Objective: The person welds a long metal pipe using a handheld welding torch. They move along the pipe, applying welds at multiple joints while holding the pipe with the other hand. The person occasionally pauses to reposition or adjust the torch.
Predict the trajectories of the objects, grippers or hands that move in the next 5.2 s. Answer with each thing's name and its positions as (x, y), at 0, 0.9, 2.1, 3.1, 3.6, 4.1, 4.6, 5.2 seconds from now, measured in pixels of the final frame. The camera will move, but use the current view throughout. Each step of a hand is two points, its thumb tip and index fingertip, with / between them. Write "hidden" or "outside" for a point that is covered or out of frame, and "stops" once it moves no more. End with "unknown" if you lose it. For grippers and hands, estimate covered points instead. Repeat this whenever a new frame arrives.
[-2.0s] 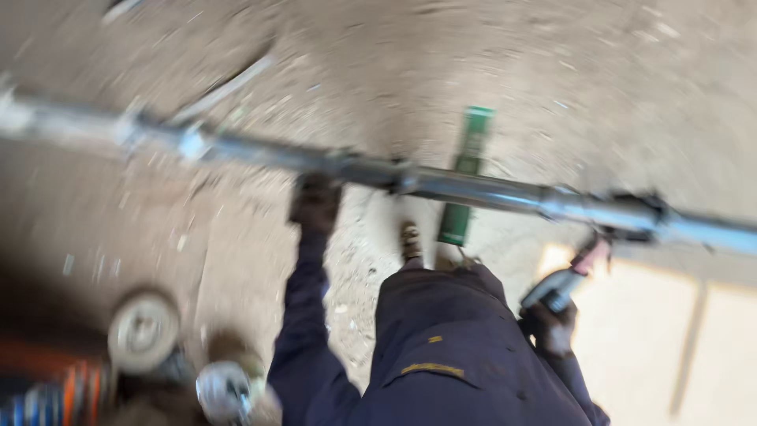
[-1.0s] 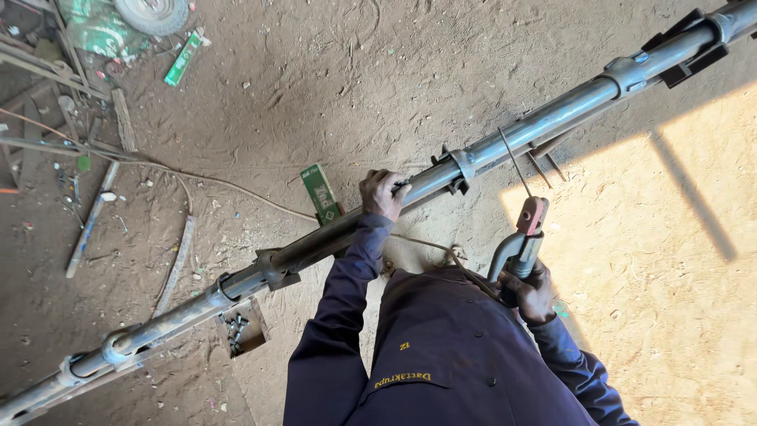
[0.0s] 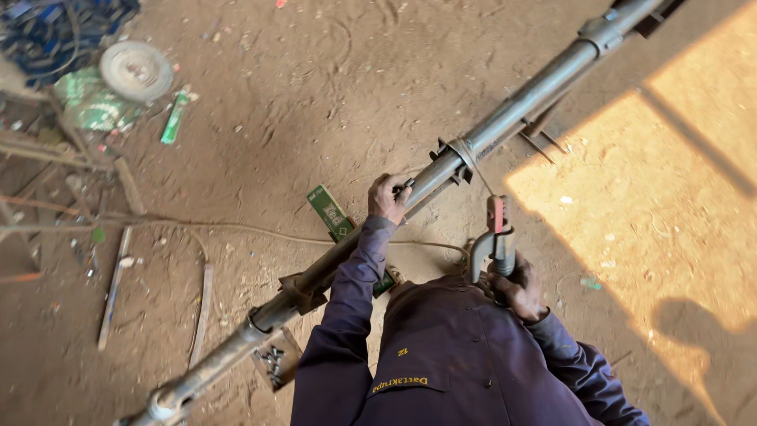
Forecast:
welding electrode holder with red jaws: (498, 245) (468, 268) (463, 257) (480, 244) (471, 251) (469, 247) (468, 248) (481, 236)
long steel pipe with collars: (358, 243) (356, 253) (359, 251) (357, 255) (358, 250) (355, 251) (357, 251) (351, 260)
left hand: (410, 187)/(404, 180) (394, 211)/(381, 202) (397, 208)/(385, 202) (407, 200)/(394, 198) (391, 196)/(380, 192) (387, 198)/(376, 194) (389, 198)/(379, 194) (396, 195)/(386, 191)
right hand: (491, 277)/(494, 260) (460, 297)/(479, 279) (457, 289)/(473, 274) (471, 272)/(486, 264) (463, 282)/(481, 265) (460, 279)/(481, 261) (459, 279)/(480, 262) (472, 267)/(487, 256)

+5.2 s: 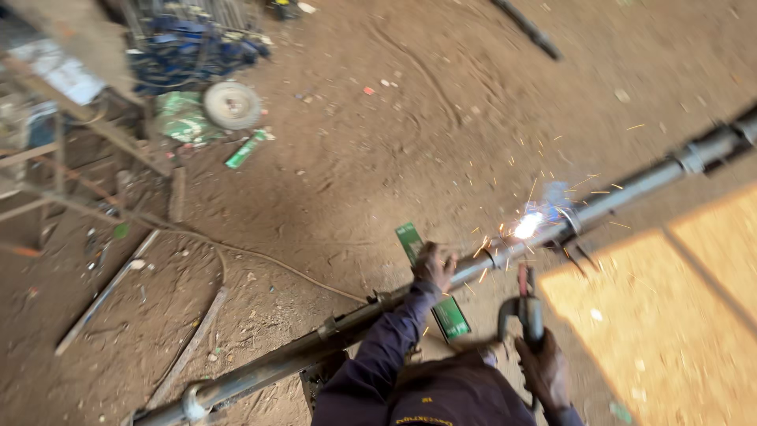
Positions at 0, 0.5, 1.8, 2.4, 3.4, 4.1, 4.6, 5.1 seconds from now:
welding electrode holder with red jaws: (528, 311) (535, 302) (536, 295) (535, 295) (533, 295) (530, 298) (544, 319) (542, 344)
left hand: (455, 253)/(445, 247) (461, 249)/(450, 245) (466, 248)/(452, 244) (465, 248)/(452, 244) (465, 250)/(452, 245) (462, 251)/(450, 247) (453, 258)/(443, 251) (446, 270)/(436, 260)
right hand: (517, 339)/(529, 333) (518, 323)/(532, 312) (513, 305)/(529, 292) (513, 304)/(528, 291) (511, 306)/(525, 291) (512, 308)/(527, 294) (531, 347)/(542, 339) (528, 369)/(544, 361)

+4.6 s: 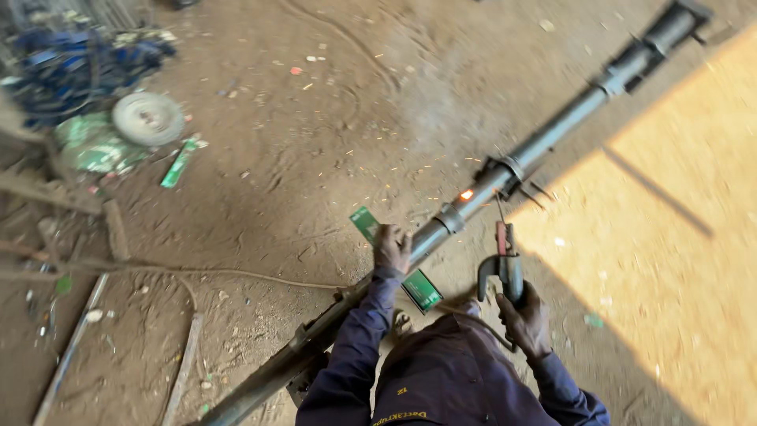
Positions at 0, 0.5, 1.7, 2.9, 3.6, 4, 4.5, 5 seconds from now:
welding electrode holder with red jaws: (506, 267) (509, 291) (497, 293) (447, 336) (430, 340) (427, 346) stops
long steel pipe with collars: (369, 289) (370, 282) (341, 292) (354, 290) stops
left hand: (410, 230)/(399, 225) (407, 244)/(394, 236) (352, 297)/(327, 279) (350, 310)/(335, 280) (340, 313)/(326, 283) (346, 312)/(332, 282) stops
right hand: (499, 297)/(508, 286) (501, 318)/(514, 306) (513, 314)/(504, 294) (455, 387)/(458, 322) (435, 382)/(439, 324) (431, 391)/(438, 329) (429, 398)/(436, 331) (428, 400)/(435, 331)

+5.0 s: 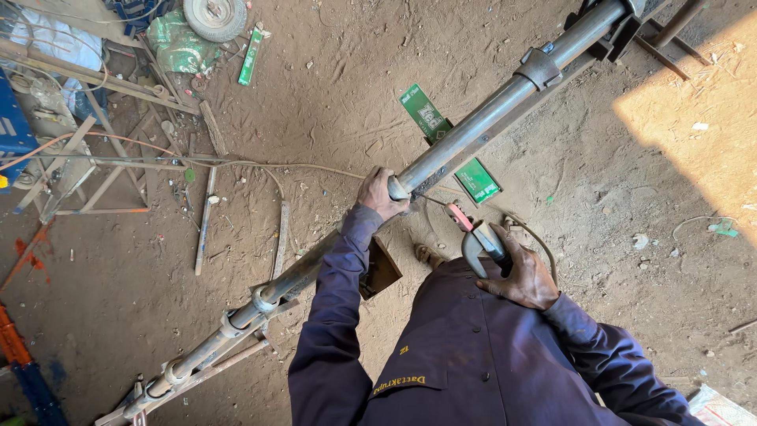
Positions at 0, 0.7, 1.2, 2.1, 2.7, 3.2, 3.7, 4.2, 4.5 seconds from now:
welding electrode holder with red jaws: (481, 239) (479, 240) (479, 240) (487, 232) (505, 230) (529, 227) (534, 223) (519, 217) (512, 208)
long steel pipe with collars: (413, 178) (413, 179) (413, 178) (412, 176) (410, 171) (407, 172) (409, 172) (418, 165) (430, 154)
left hand: (406, 203)/(393, 174) (402, 194)/(392, 173) (400, 195)/(392, 172) (405, 198)/(392, 173) (403, 200)/(387, 171) (398, 195)/(382, 170) (398, 199)/(382, 169) (324, 242)/(304, 226) (336, 257)/(313, 236)
right hand: (480, 286)/(495, 222) (476, 285)/(493, 224) (475, 285)/(492, 223) (486, 275)/(503, 217) (500, 276)/(522, 217) (531, 274)/(546, 213) (535, 270)/(546, 207) (522, 265)/(533, 199) (511, 260)/(525, 194)

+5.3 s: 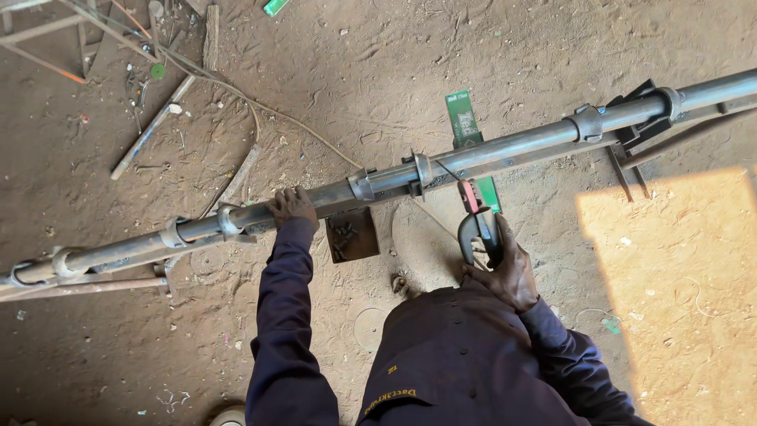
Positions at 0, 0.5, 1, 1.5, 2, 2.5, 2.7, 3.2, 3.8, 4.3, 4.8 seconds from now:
welding electrode holder with red jaws: (480, 222) (472, 224) (471, 223) (472, 224) (471, 224) (471, 225) (471, 225) (470, 225) (492, 227) (507, 230) (528, 174)
long steel pipe with collars: (444, 164) (440, 168) (439, 168) (440, 168) (441, 167) (441, 168) (440, 168) (441, 168) (444, 165) (450, 163) (436, 183)
left hand: (310, 210)/(297, 188) (307, 218)/(293, 191) (308, 219)/(295, 196) (308, 219)/(297, 197) (312, 220)/(296, 194) (311, 221)/(295, 194) (311, 223)/(294, 192) (312, 224)/(293, 189) (312, 220)/(295, 187) (314, 211)/(301, 186) (309, 236)/(287, 203)
right hand: (464, 268)/(501, 214) (461, 270)/(495, 211) (459, 269)/(494, 211) (458, 270)/(494, 212) (458, 270)/(493, 212) (458, 271)/(491, 213) (457, 271)/(491, 212) (457, 270)/(491, 212) (475, 270)/(512, 218) (486, 276)/(527, 221) (531, 231)/(538, 155)

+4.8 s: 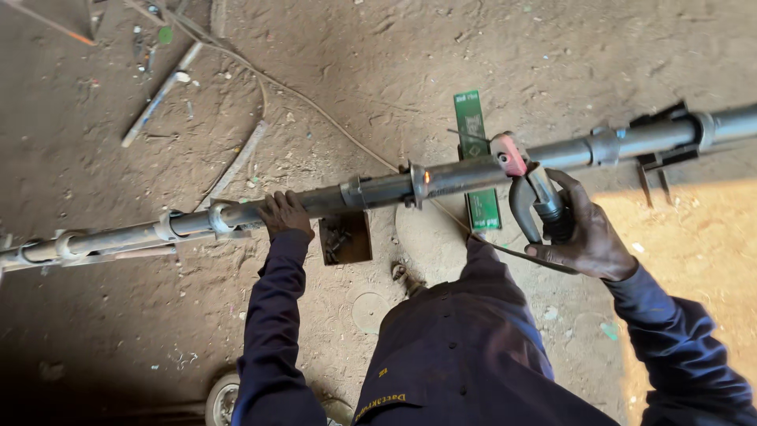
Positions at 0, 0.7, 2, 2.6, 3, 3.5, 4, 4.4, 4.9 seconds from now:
welding electrode holder with red jaws: (535, 192) (499, 153) (494, 164) (490, 167) (488, 159) (528, 170) (498, 258) (481, 246) (465, 246)
long steel pipe with collars: (441, 179) (425, 196) (427, 197) (425, 197) (425, 194) (437, 184) (454, 178) stops
left hand: (307, 226)/(285, 192) (300, 258)/(266, 217) (298, 256)/(269, 221) (302, 258)/(269, 220) (308, 252)/(272, 217) (338, 230)/(311, 195) (355, 219)/(345, 182) (342, 247)/(342, 243) (349, 254)/(355, 245)
right hand: (530, 252)/(548, 171) (512, 172)/(494, 146) (504, 181)/(483, 160) (504, 183)/(483, 164) (488, 179)/(465, 154) (519, 218)/(540, 161) (473, 296)/(515, 248) (458, 284)/(498, 233) (443, 290)/(480, 236)

